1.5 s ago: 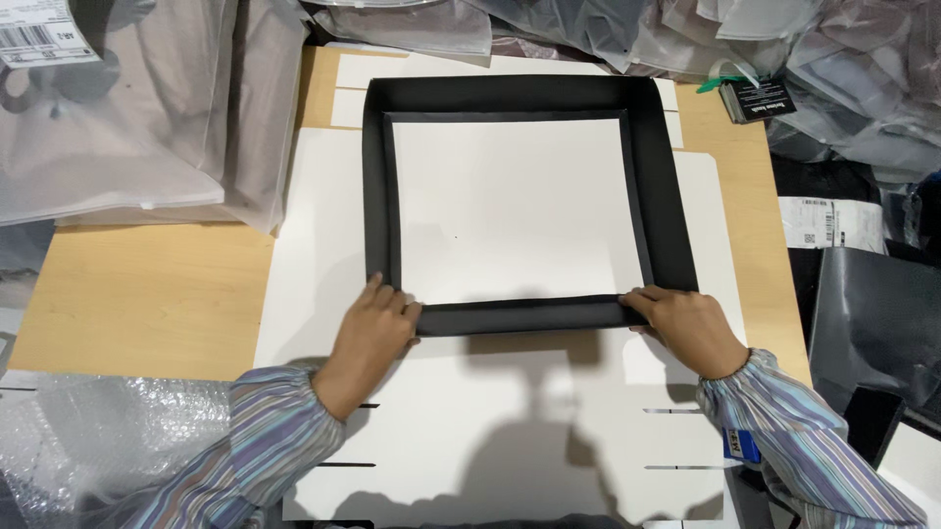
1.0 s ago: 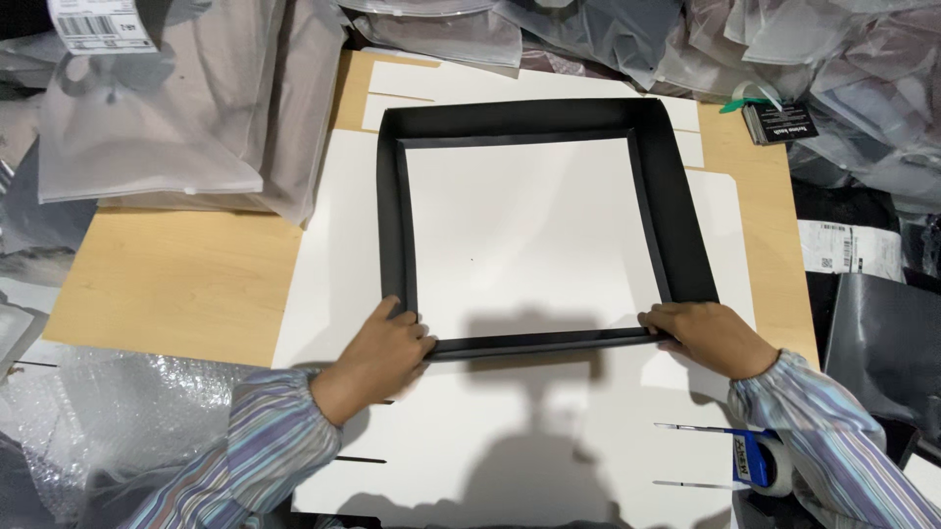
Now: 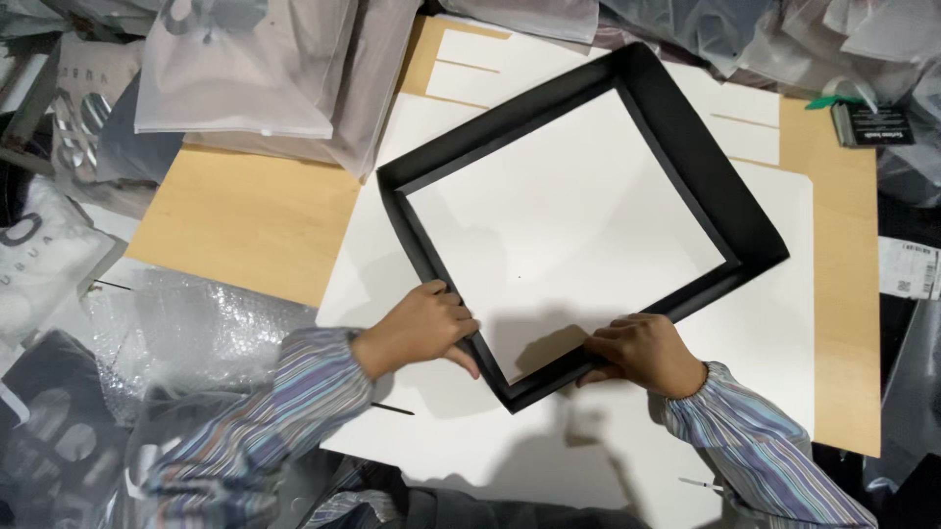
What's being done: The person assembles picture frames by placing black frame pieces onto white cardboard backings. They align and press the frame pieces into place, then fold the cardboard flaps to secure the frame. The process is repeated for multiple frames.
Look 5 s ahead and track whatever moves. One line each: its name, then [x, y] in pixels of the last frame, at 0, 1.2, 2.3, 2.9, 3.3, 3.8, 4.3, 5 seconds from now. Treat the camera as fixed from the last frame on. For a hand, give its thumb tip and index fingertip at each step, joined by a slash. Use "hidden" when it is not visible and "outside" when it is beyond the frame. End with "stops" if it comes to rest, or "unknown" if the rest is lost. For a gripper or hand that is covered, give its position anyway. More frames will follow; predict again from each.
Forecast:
black cardboard tray with white base: [566, 235] [535, 255] [524, 277] [541, 263] [551, 268] [723, 363] outside outside
white and black die-cut cardboard sheet: [691, 338] [691, 338] [691, 338] [691, 338] [691, 338] [691, 338] [691, 338] [592, 297]
left hand: [476, 385]/[460, 332] [488, 431]/[483, 420] [483, 478]/[477, 476] [505, 455]/[515, 434] [521, 436]/[554, 394] [436, 388]/[444, 352] [331, 323]/[316, 288] [349, 304]/[324, 265]
right hand: [588, 386]/[590, 347] [592, 425]/[583, 378] [591, 437]/[571, 394] [582, 418]/[585, 390] [581, 405]/[595, 372] [649, 471]/[647, 460] outside [764, 380]/[834, 369]

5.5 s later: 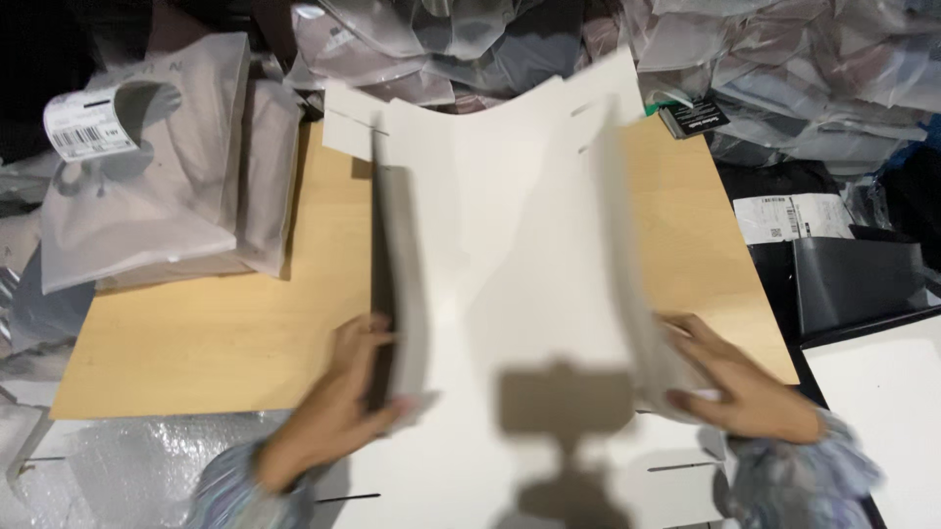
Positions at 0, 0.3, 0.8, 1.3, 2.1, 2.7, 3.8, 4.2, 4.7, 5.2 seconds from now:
white and black die-cut cardboard sheet: [515, 301] [497, 302] [493, 292] [473, 303] [479, 283] [481, 288] [431, 288] [462, 280] [473, 288] [485, 276]
left hand: [403, 401]/[384, 331] [487, 374]/[497, 328] [501, 385]/[520, 338] [410, 327]/[388, 290] [425, 182]/[412, 147] [388, 344]/[368, 319] [393, 397]/[363, 356] [386, 445]/[366, 388] [368, 435]/[378, 380] [377, 233]/[363, 193]
right hand: [668, 394]/[655, 316] [527, 400]/[536, 332] [536, 289]/[568, 242] [512, 228]/[533, 189] [449, 321]/[435, 274] [447, 251]/[460, 228] [360, 325]/[335, 288] [335, 211]/[338, 172] [413, 401]/[387, 372] [373, 204]/[397, 178]

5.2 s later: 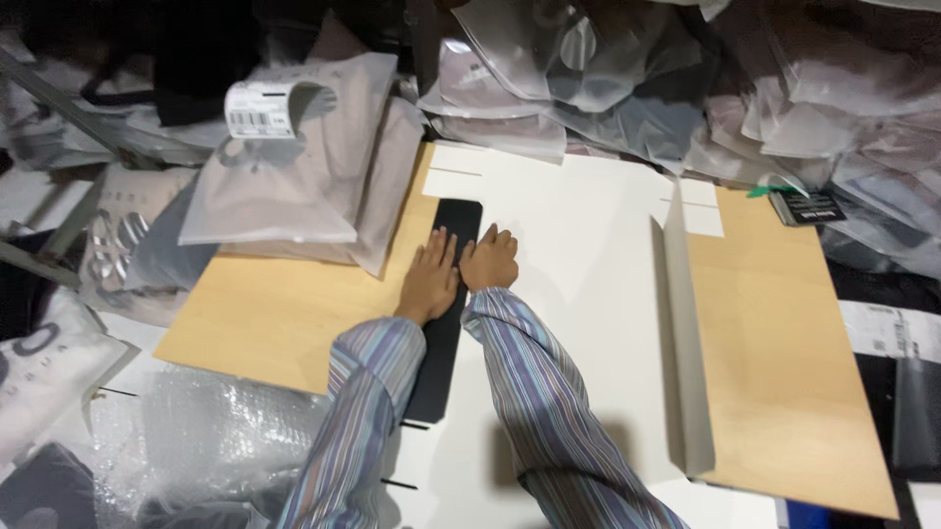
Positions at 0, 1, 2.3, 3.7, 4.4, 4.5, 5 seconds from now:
white and black die-cut cardboard sheet: [566, 331] [566, 329] [557, 340] [566, 334] [554, 346] [553, 353] [561, 376]
left hand: [463, 262]/[459, 221] [456, 243]/[457, 207] [468, 239]/[481, 212] [468, 245]/[476, 219] [458, 279]/[462, 248] [459, 282]/[463, 251] [499, 257]/[492, 228]
right hand: [466, 235]/[494, 214] [457, 239]/[480, 200] [435, 361]/[452, 316] [447, 398]/[462, 339] [423, 435]/[436, 393] [411, 443]/[424, 398] [767, 400]/[800, 359]

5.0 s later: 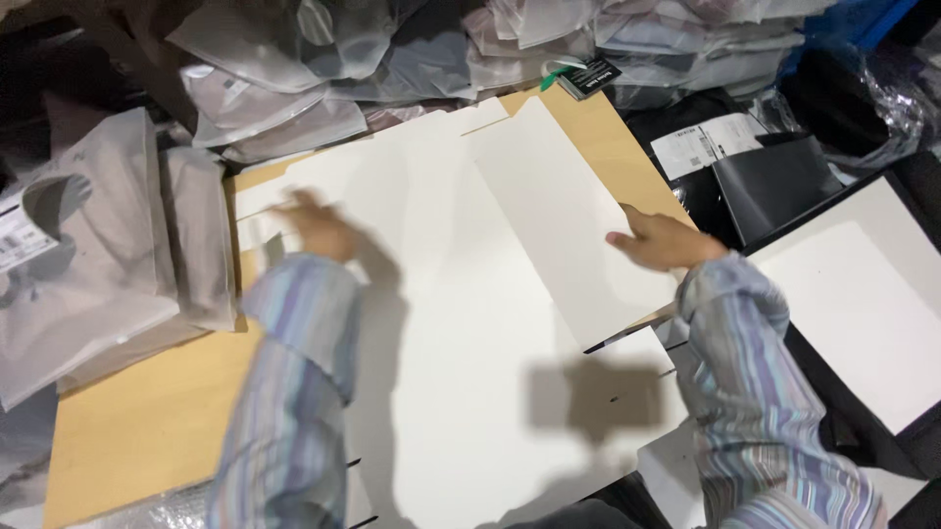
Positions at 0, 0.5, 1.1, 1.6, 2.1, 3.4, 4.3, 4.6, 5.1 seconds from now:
white and black die-cut cardboard sheet: [456, 309] [436, 291] [404, 286] [385, 265] [384, 284] [412, 303] [414, 297] [416, 298] [422, 296]
left hand: [353, 237]/[337, 215] [546, 261]/[539, 220] [499, 231]/[485, 201] [497, 246]/[488, 217] [507, 243]/[501, 218] [490, 231]/[473, 197] [500, 238]/[495, 201] stops
right hand: [609, 238]/[621, 193] [559, 243]/[565, 202] [494, 235]/[505, 190] [462, 171]/[476, 134] [549, 321]/[564, 274] [492, 172]/[494, 172] [540, 241]/[540, 236] [545, 288]/[547, 274] [564, 308]/[567, 294]

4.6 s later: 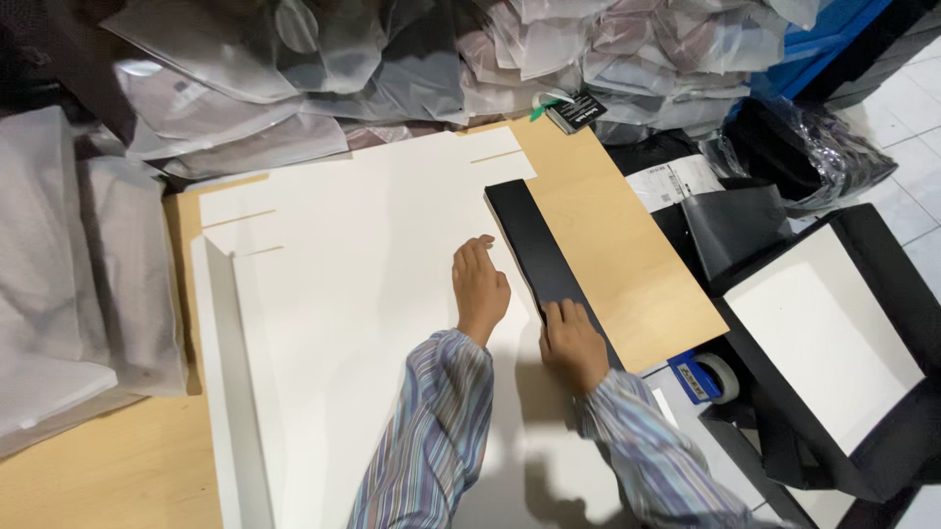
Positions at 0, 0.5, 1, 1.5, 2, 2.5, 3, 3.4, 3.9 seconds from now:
white and black die-cut cardboard sheet: [404, 338] [409, 335] [419, 331] [438, 331] [618, 221] [534, 260] [554, 270] [551, 266] [480, 320]
left hand: [493, 275]/[491, 240] [496, 270]/[490, 237] [492, 271]/[493, 244] [249, 376]/[171, 355] [347, 137]/[323, 51] [284, 335]/[240, 324] [376, 306]/[338, 287] [369, 321]/[322, 302] [309, 379]/[290, 332]
right hand: [544, 326]/[547, 313] [564, 348]/[566, 333] [573, 354]/[585, 329] [612, 382]/[619, 315] [634, 414]/[617, 398] [748, 316]/[744, 306] [713, 299]/[755, 300] [738, 289]/[766, 286] [652, 347]/[631, 271]

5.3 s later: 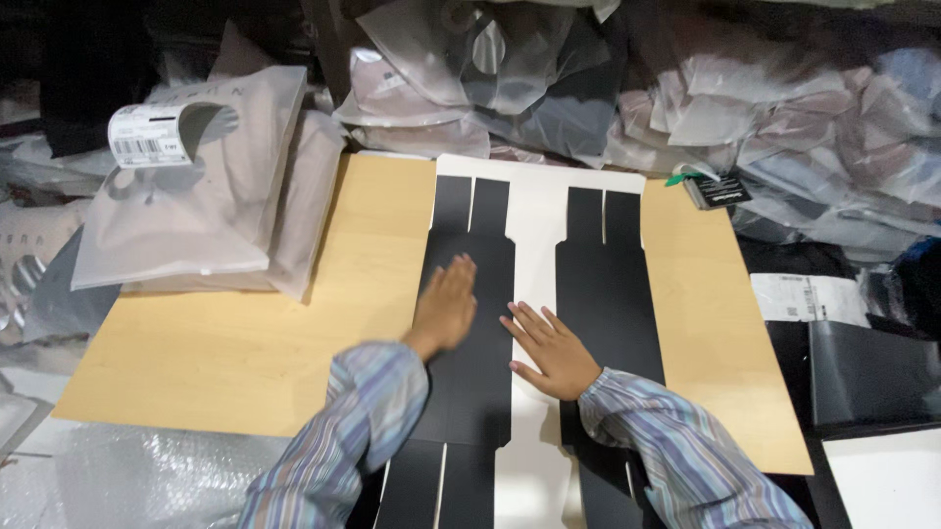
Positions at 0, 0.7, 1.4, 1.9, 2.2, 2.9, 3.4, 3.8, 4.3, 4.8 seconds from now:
white and black die-cut cardboard sheet: [535, 331] [539, 336] [517, 335] [537, 340] [547, 343] [550, 341] [539, 351] [538, 356] [519, 367] [494, 352]
left hand: [473, 298]/[471, 261] [436, 324]/[411, 296] [435, 443]/[398, 393] [411, 392]/[399, 345] [423, 289]/[417, 251] [417, 302]/[406, 265] [419, 311]/[440, 277] [420, 303]/[427, 279] [407, 308]/[410, 286] [386, 264]/[385, 237]
right hand: [510, 364]/[503, 317] [444, 312]/[431, 298] [407, 396]/[385, 339] [424, 251]/[457, 219] [436, 261]/[457, 234] [424, 295]/[438, 252] [435, 344]/[440, 306] [424, 398]/[429, 357] [396, 440]/[407, 394] [712, 404]/[731, 355]

